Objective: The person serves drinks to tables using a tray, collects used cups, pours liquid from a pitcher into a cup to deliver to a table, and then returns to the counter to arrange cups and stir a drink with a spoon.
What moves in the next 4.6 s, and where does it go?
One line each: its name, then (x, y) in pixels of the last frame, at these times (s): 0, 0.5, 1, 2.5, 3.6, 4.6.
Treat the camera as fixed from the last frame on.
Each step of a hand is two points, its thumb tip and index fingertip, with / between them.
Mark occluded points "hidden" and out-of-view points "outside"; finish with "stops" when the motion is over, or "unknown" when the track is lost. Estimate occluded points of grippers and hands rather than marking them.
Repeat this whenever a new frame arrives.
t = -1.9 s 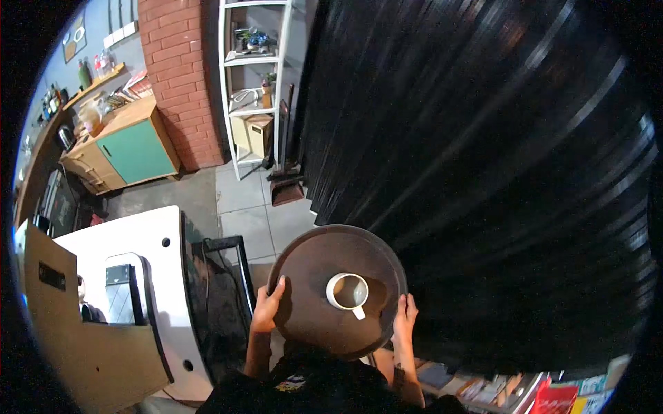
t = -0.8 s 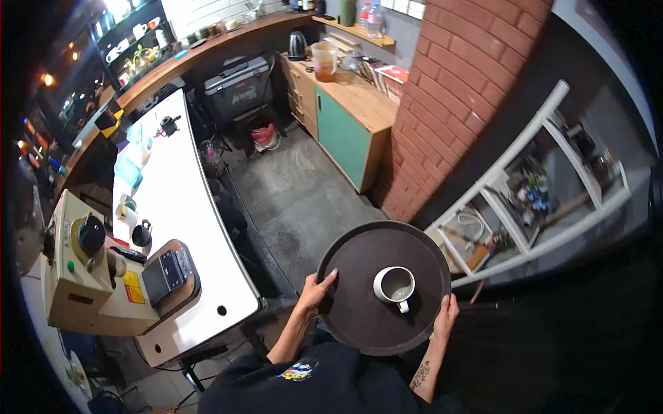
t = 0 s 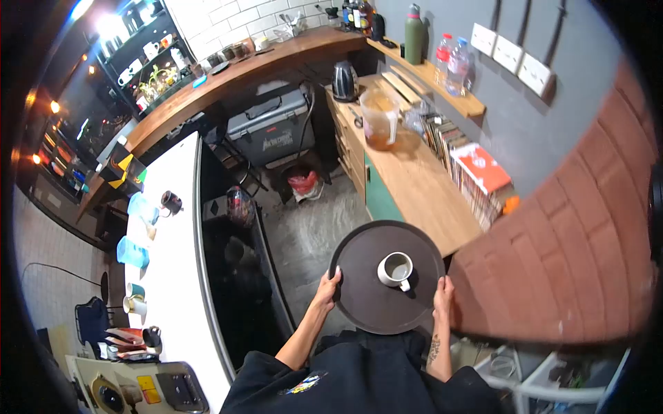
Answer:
round dark brown serving tray: (387, 277) (405, 216) (421, 197) hidden hidden hidden
white ceramic mug: (395, 270) (410, 213) (428, 192) (170, 262) (147, 333) (143, 334)
left hand: (342, 265)/(344, 264) (365, 205)/(368, 211) (389, 185)/(383, 193) (177, 257)/(157, 261) (165, 329)/(151, 348) (162, 332)/(147, 349)
right hand: (439, 274)/(442, 271) (445, 223)/(449, 223) (435, 203)/(430, 206) (178, 251)/(189, 253) (156, 323)/(160, 323) (141, 300)/(125, 285)

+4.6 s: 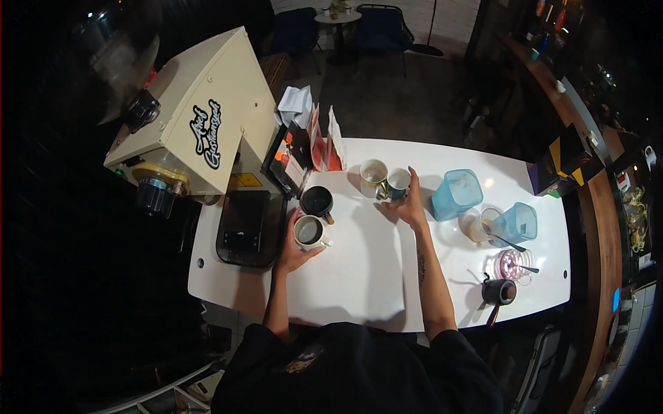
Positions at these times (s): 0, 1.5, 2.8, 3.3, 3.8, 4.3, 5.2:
white ceramic mug: (310, 233) (348, 289) hidden hidden hidden hidden hidden
teal cup with white interior: (399, 184) (443, 262) hidden hidden hidden hidden hidden
left hand: (320, 246)/(298, 207) (433, 257)/(442, 222) outside outside outside stops
right hand: (380, 202)/(410, 165) (443, 309)/(458, 294) outside outside outside outside outside

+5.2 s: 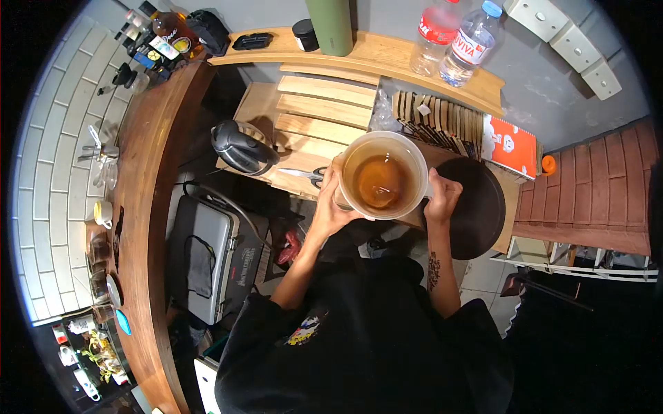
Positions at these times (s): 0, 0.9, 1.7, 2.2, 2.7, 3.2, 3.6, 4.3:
black-handled scissors: (309, 175) (309, 175) (309, 175) (309, 175) (309, 177) (314, 200) (482, 169) (483, 91)
left hand: (369, 207)/(354, 167) (370, 203)/(354, 154) (331, 210)/(330, 212) (304, 256)/(303, 250) (264, 238)/(261, 226) (292, 198)/(298, 186) (305, 172)/(312, 161) (318, 161)/(318, 149)
right hand: (433, 168)/(428, 185) (428, 167)/(423, 184) (433, 175)/(434, 177) (313, 201)/(312, 186) (316, 192)/(314, 169) (313, 220)/(309, 201) (477, 169)/(480, 163) (480, 82)/(483, 94)

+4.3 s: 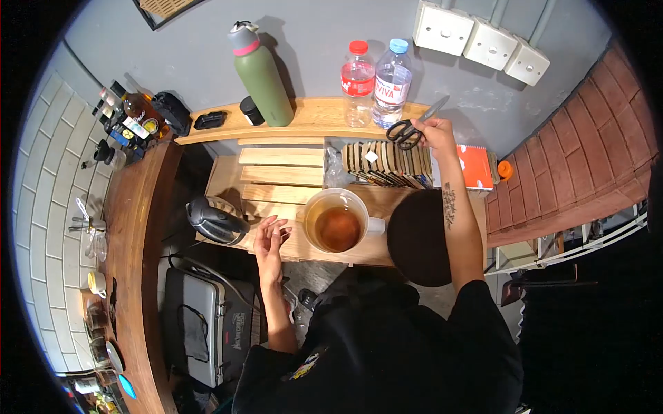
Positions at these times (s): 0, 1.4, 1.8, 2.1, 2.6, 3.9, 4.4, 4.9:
black-handled scissors: (416, 124) (430, 122) (425, 123) (429, 123) (429, 123) (429, 123) hidden hidden
right hand: (411, 117)/(417, 127) (430, 116)/(437, 121) (426, 116)/(432, 118) (439, 126)/(443, 133) (378, 223)/(376, 222) (295, 371)/(292, 369) outside outside

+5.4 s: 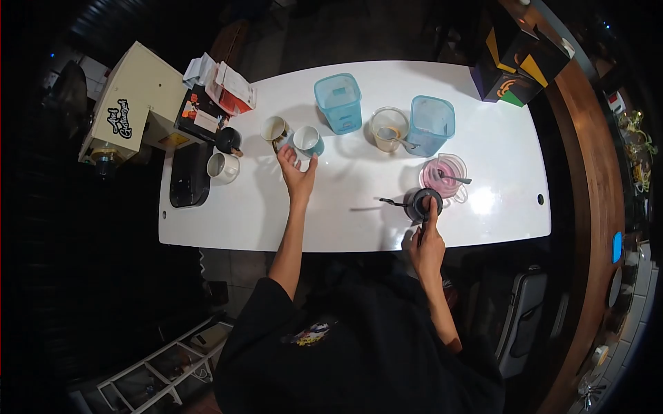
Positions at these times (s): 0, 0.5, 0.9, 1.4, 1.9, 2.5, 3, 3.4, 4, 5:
teal cup with white interior: (308, 142) (315, 145) (326, 170) (329, 178) (341, 180) (362, 181) (369, 182) (371, 181) (380, 181) (402, 188)
small black gooseneck kettle: (422, 205) (421, 205) (421, 209) (424, 211) (448, 226) (492, 224) (505, 200) stops
left hand: (315, 153)/(285, 141) (331, 149)/(306, 134) (340, 177)/(321, 153) (344, 189)/(326, 164) (352, 190)/(349, 167) (375, 193)/(375, 170) (383, 192)/(379, 170) (383, 192)/(380, 169) (391, 192)/(391, 170) (409, 201)/(410, 175)
right hand: (419, 231)/(437, 198) (418, 232)/(438, 198) (415, 238)/(433, 203) (419, 240)/(437, 208) (445, 253)/(465, 224) (489, 245)/(512, 222) (503, 216)/(528, 199) (464, 194)/(480, 187) (463, 172)/(459, 187) (467, 181)/(479, 188)

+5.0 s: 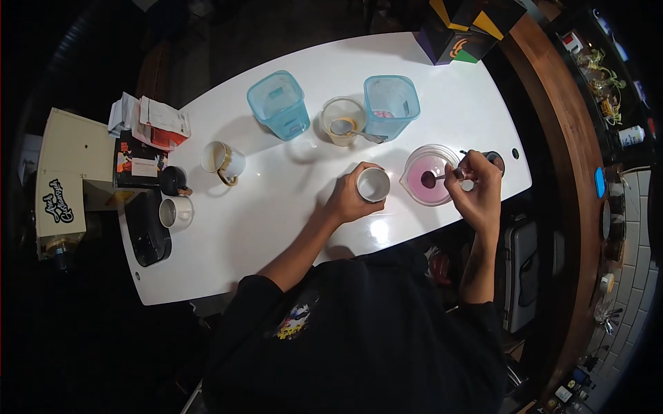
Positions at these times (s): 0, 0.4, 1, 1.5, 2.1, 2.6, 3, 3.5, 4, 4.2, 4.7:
teal cup with white interior: (373, 184) (372, 185) (371, 185) (358, 183) (350, 188) (363, 206) (424, 278) (436, 381) (456, 412) (459, 412) (465, 403)
glass jug of pink drink: (431, 175) (440, 176) (433, 177) (423, 171) (416, 169) (414, 170) (414, 170) (414, 170) (414, 170) (414, 170) hidden
metal spoon: (439, 178) (449, 178) (443, 178) (433, 172) (425, 173) (430, 164) (430, 164) hidden hidden hidden hidden
left hand: (385, 196)/(379, 169) (383, 197)/(379, 171) (384, 196)/(380, 171) (375, 193)/(368, 167) (365, 192)/(360, 165) (378, 208)/(378, 182) (429, 299)/(442, 275) (426, 392)/(443, 378) outside outside (456, 406)/(468, 407)
right hand: (450, 167)/(464, 172) (457, 170)/(471, 176) (450, 167)/(462, 174) (443, 162)/(450, 175) (436, 160)/(441, 175) (448, 195)/(467, 192) (450, 318)/(455, 320) outside outside outside outside

